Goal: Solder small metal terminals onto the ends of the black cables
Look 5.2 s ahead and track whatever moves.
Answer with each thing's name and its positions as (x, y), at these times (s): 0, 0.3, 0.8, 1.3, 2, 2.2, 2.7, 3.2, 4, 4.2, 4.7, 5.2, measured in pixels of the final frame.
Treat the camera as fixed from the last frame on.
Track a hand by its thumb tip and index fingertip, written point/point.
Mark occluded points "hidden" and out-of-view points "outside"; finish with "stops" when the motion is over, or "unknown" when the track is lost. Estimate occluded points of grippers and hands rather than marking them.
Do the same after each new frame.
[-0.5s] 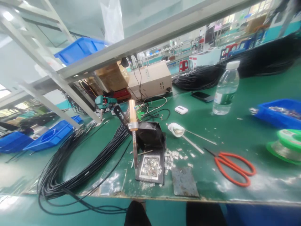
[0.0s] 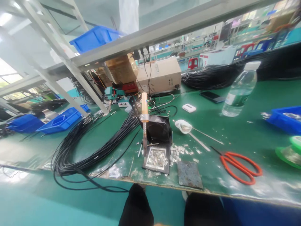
gray square cleaning pad: (190, 174) (190, 174) (190, 174) (190, 174) (190, 174) (190, 174) (190, 174) (190, 174) (188, 173) (187, 173) (151, 189) (146, 176)

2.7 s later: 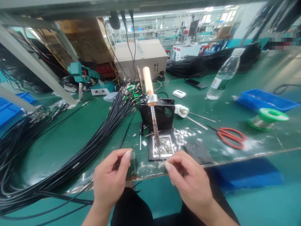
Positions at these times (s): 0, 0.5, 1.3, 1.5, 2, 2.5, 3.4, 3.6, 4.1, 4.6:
gray square cleaning pad: (198, 153) (198, 153) (197, 153) (197, 153) (173, 180) (158, 169) (160, 174) (160, 174) (159, 173) (158, 179)
left hand: (128, 153)/(131, 154) (128, 152)/(131, 154) (127, 154)/(130, 156) (126, 154)/(129, 157) (152, 182)/(152, 168) (148, 169)/(147, 159) (148, 176)/(152, 164) (147, 174)/(151, 164) (147, 176)/(153, 165) (145, 179)/(149, 168)
right hand: (168, 163)/(168, 171) (166, 160)/(164, 166) (200, 156)/(205, 152) (199, 155)/(206, 156) (179, 177)/(184, 176) (165, 167)/(164, 156) (168, 175)/(166, 162) (168, 174)/(166, 164) (167, 172)/(165, 162) (167, 178)/(165, 167)

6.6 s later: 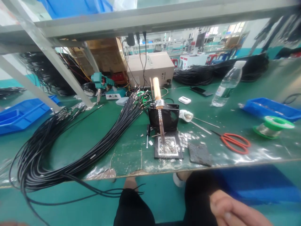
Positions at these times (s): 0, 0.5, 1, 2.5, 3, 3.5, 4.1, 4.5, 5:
short piece of solder wire: hidden (203, 191) (190, 194) hidden hidden (199, 193) (190, 187) (189, 193) (188, 197)
black cable with metal connector: hidden hidden hidden (111, 130) (55, 124) (108, 162) (168, 206) (176, 213) (177, 215)

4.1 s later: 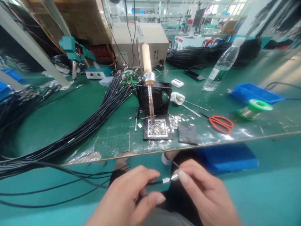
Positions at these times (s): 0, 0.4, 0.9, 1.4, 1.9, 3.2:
short piece of solder wire: (176, 164) (175, 170) (173, 174) (174, 172) (171, 170) (170, 166)
black cable with metal connector: (153, 183) (161, 189) (162, 190) (156, 189) (163, 188) (162, 184)
left hand: (162, 191)/(162, 182) (167, 186)/(166, 194) (167, 188)/(169, 196) (158, 191)/(159, 188) (164, 189)/(168, 193) (163, 184)/(168, 189)
right hand: (179, 174)/(175, 185) (177, 180)/(176, 191) (174, 180)/(175, 196) (176, 175)/(179, 193) (174, 174)/(175, 191) (171, 172)/(170, 186)

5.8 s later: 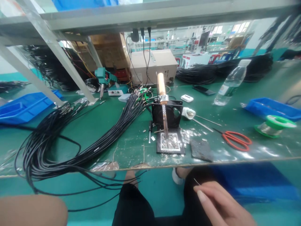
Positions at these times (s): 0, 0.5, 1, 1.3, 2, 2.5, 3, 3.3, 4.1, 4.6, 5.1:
short piece of solder wire: hidden hidden (181, 177) (182, 179) (187, 182) (187, 182) (187, 182) (187, 182) (187, 184) (187, 182) (186, 179)
black cable with metal connector: hidden hidden (168, 213) (178, 201) (178, 197) (178, 199) (176, 203) (178, 200) (179, 196) (179, 191) (179, 190)

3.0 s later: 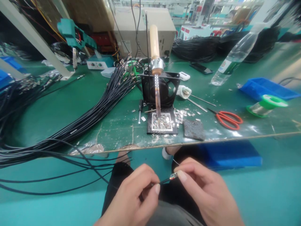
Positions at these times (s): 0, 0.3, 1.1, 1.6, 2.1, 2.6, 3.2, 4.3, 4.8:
short piece of solder wire: (176, 162) (176, 161) (176, 163) (176, 162) (175, 158) (173, 156) (169, 156) (161, 136) (161, 132)
black cable with metal connector: (163, 182) (165, 179) (167, 176) (167, 171) (167, 169) (164, 159) (161, 153) (157, 136) (158, 132)
left hand: (158, 184)/(158, 194) (167, 179)/(169, 188) (167, 175)/(165, 188) (169, 168)/(169, 177) (169, 168)/(164, 176) (165, 158)/(161, 166) (161, 152)/(159, 159) (158, 134)/(155, 142) (159, 131)/(155, 139)
right hand: (177, 169)/(176, 180) (177, 169)/(175, 180) (176, 168)/(177, 182) (175, 170)/(174, 180) (175, 168)/(172, 176) (181, 165)/(178, 158) (176, 160)/(174, 165) (168, 139)/(164, 142) (168, 136)/(163, 138)

